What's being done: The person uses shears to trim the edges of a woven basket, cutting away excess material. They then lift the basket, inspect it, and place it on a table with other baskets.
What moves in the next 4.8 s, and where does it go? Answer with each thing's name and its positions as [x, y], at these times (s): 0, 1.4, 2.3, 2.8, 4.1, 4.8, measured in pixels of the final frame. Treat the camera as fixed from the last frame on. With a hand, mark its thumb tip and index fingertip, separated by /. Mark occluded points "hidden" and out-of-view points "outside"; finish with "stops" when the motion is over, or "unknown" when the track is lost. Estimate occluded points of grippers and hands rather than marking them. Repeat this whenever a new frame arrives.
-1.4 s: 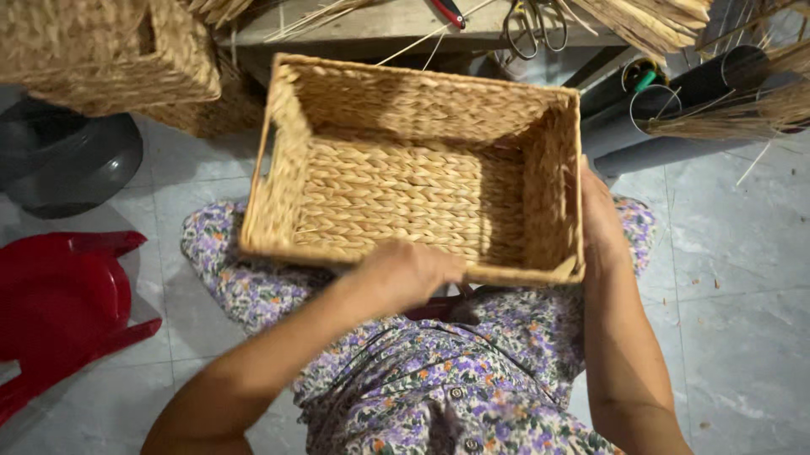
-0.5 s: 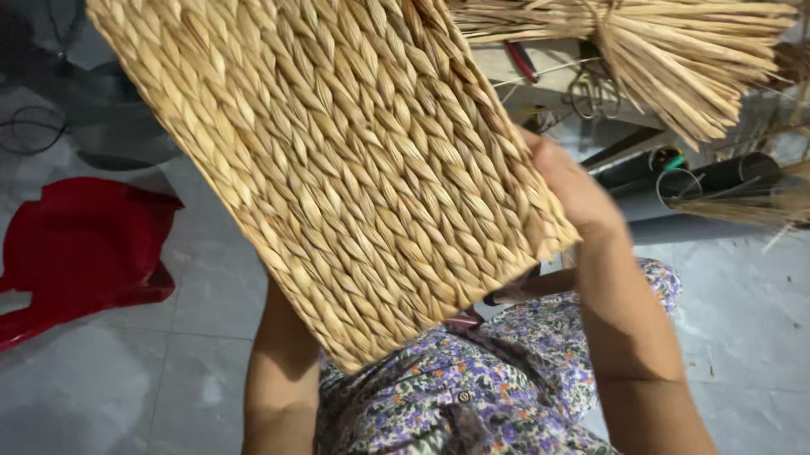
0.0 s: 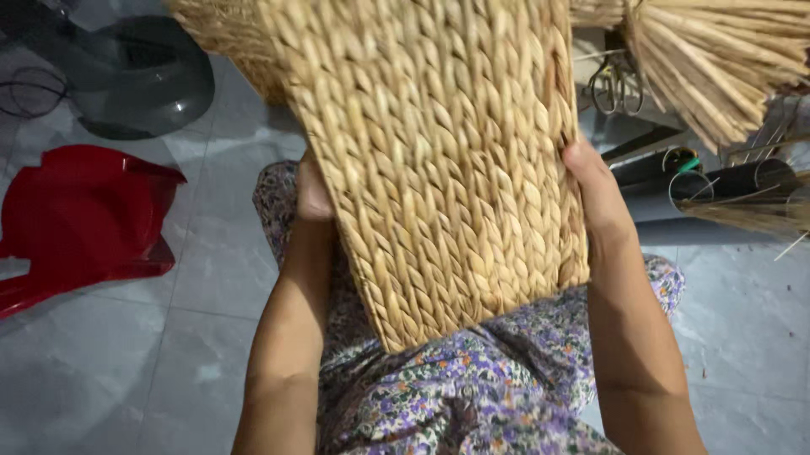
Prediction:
rectangular woven basket: [437, 158] [552, 226] [523, 234] [515, 232] [515, 210] [519, 204]
left hand: [322, 132]/[351, 119] [401, 195]/[417, 166] [393, 199]/[396, 176] [410, 198]/[409, 174] [422, 178]/[430, 151] [418, 162]/[428, 136]
right hand: [570, 148]/[541, 117] [688, 284]/[673, 254] [694, 264]/[709, 232] [519, 313]/[519, 264] [590, 256]/[596, 255] [615, 222]/[609, 225]

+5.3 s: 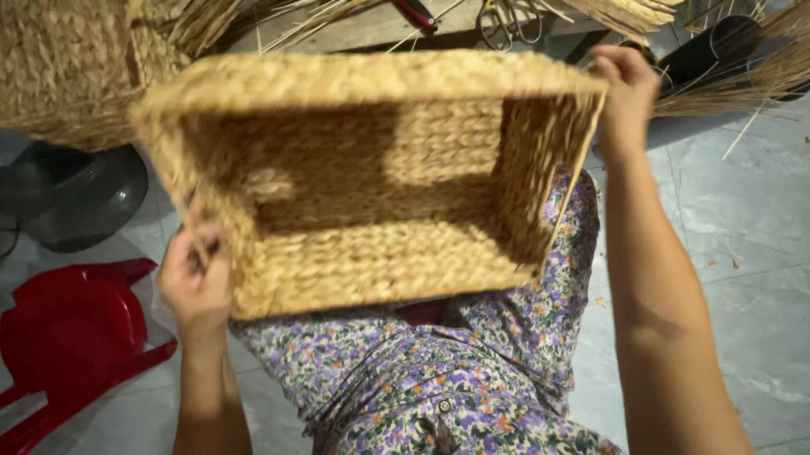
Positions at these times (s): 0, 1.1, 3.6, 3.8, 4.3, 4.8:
rectangular woven basket: [373, 183] [400, 189] [439, 214] [439, 203] [447, 187] [453, 176]
metal shears: [509, 18] [592, 51] [522, 299] [507, 290] [625, 206] [642, 189]
left hand: [223, 249]/[218, 229] [244, 235]/[250, 192] [318, 168]/[309, 176] [320, 175]/[317, 169] [334, 156]/[339, 137] [314, 146]/[317, 127]
right hand: [599, 52]/[595, 48] [583, 70]/[588, 15] [528, 322]/[504, 289] [510, 310]/[489, 287] [590, 236]/[603, 216] [636, 207]/[632, 194]

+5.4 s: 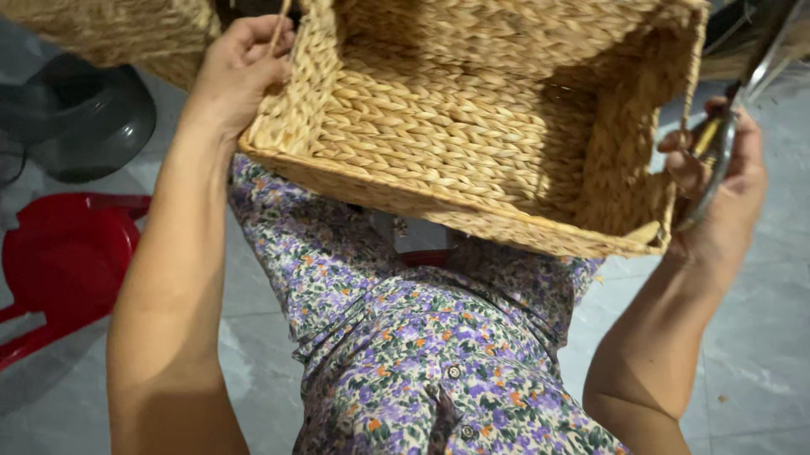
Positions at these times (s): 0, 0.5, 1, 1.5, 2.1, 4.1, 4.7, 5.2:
rectangular woven basket: [468, 126] [451, 116] [459, 103] [456, 106] [480, 116] [473, 67] [479, 4] outside
metal shears: [734, 107] [714, 129] [755, 103] [747, 116] [746, 126] hidden hidden outside
left hand: [287, 67]/[287, 29] outside outside [258, 24]/outside [290, 45]/[283, 27] [332, 173]/[321, 165] [308, 129]/[326, 123] outside
right hand: [688, 145]/[719, 114] [661, 165]/[710, 128] [678, 145]/[734, 115] [678, 141]/[728, 125] [681, 149]/[727, 133] unknown

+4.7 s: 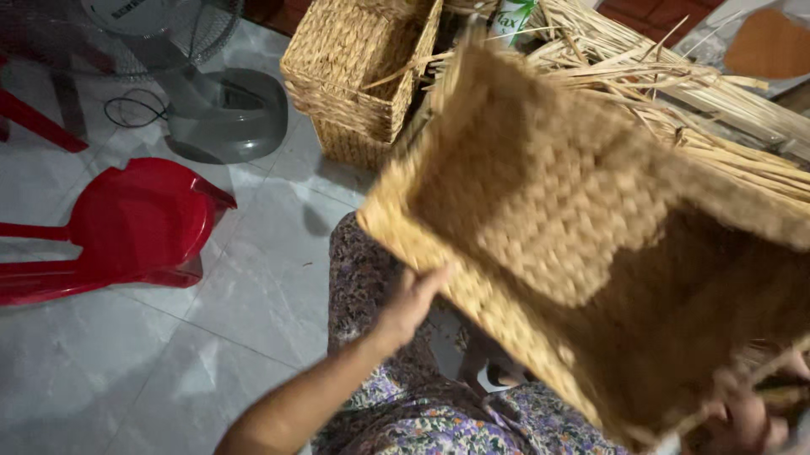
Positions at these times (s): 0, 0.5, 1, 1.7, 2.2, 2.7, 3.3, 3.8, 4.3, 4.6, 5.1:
rectangular woven basket: [589, 246] [476, 58] [395, 37] [350, 29] [360, 24] [380, 84] stops
metal shears: hidden [623, 92] [481, 64] [580, 209] [626, 182] [624, 197] [633, 201] stops
large tied bundle of dried stalks: [709, 158] [709, 158] [709, 158] [709, 158] [709, 158] [709, 158] [709, 158] [709, 158] [709, 158] [739, 152] [733, 141]
small bundle of dried strips: [523, 89] [523, 89] [523, 89] [523, 89] [523, 89] [523, 89] [561, 93] [621, 78] [699, 59] [699, 59] hidden
left hand: [446, 271]/[453, 269] outside outside [361, 46]/outside outside unknown
right hand: [737, 372]/[780, 354] [559, 87]/[560, 104] [453, 21]/[467, 22] [567, 216]/[584, 193] [628, 187]/[654, 168] [639, 208]/[666, 185] [656, 246]/[656, 237] [663, 245]/[662, 237] [673, 248]/[672, 239] [670, 255]/[669, 247] [666, 262]/[663, 253]

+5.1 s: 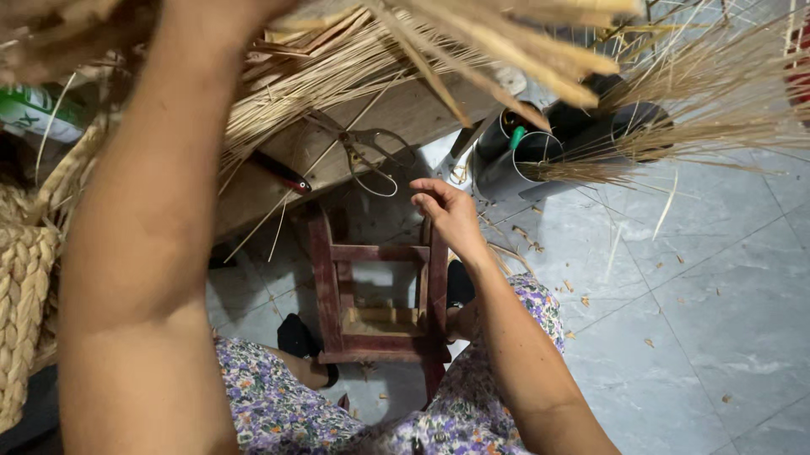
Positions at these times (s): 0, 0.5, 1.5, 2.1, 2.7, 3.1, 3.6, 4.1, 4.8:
metal shears: [352, 143] [352, 143] [365, 153] [399, 257] [399, 302] [393, 292] [418, 255] [432, 207] [484, 343]
large tied bundle of dried stalks: [324, 45] [322, 19] outside stops
right hand: [420, 196]/[414, 185] [423, 191]/[418, 180] [421, 187]/[408, 177] [418, 268]/[387, 238] [402, 328]/[386, 307] [418, 354]/[414, 316] [425, 281]/[415, 246] [423, 216]/[434, 188] [480, 321]/[486, 302]

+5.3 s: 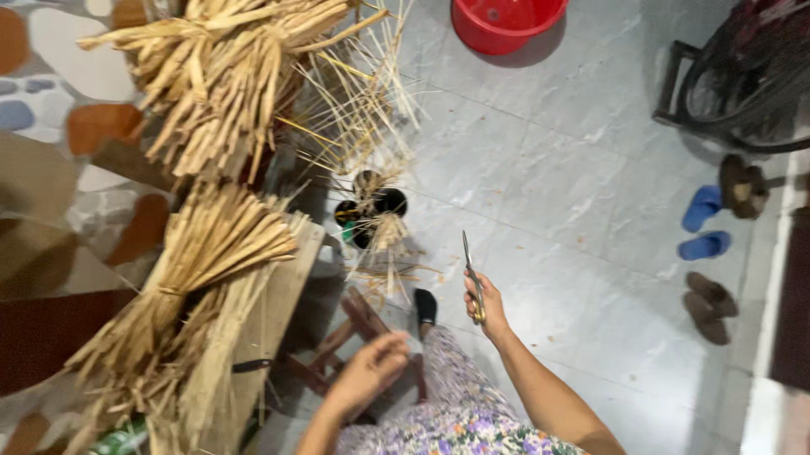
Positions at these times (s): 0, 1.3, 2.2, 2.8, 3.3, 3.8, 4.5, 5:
metal shears: [473, 281] [530, 149] [524, 36] outside outside outside outside outside
bundle of wide dried stalks: [234, 44] [234, 44] [234, 44] [234, 44] [234, 44] outside outside outside
left hand: [402, 360]/[407, 340] [447, 204]/[446, 195] [510, 110]/[495, 106] [464, 94]/[448, 92] [416, 72]/[404, 79] [380, 31]/[366, 40] outside outside
right hand: [464, 276]/[461, 271] [528, 149]/[516, 148] [520, 52]/[506, 46] outside outside outside outside outside

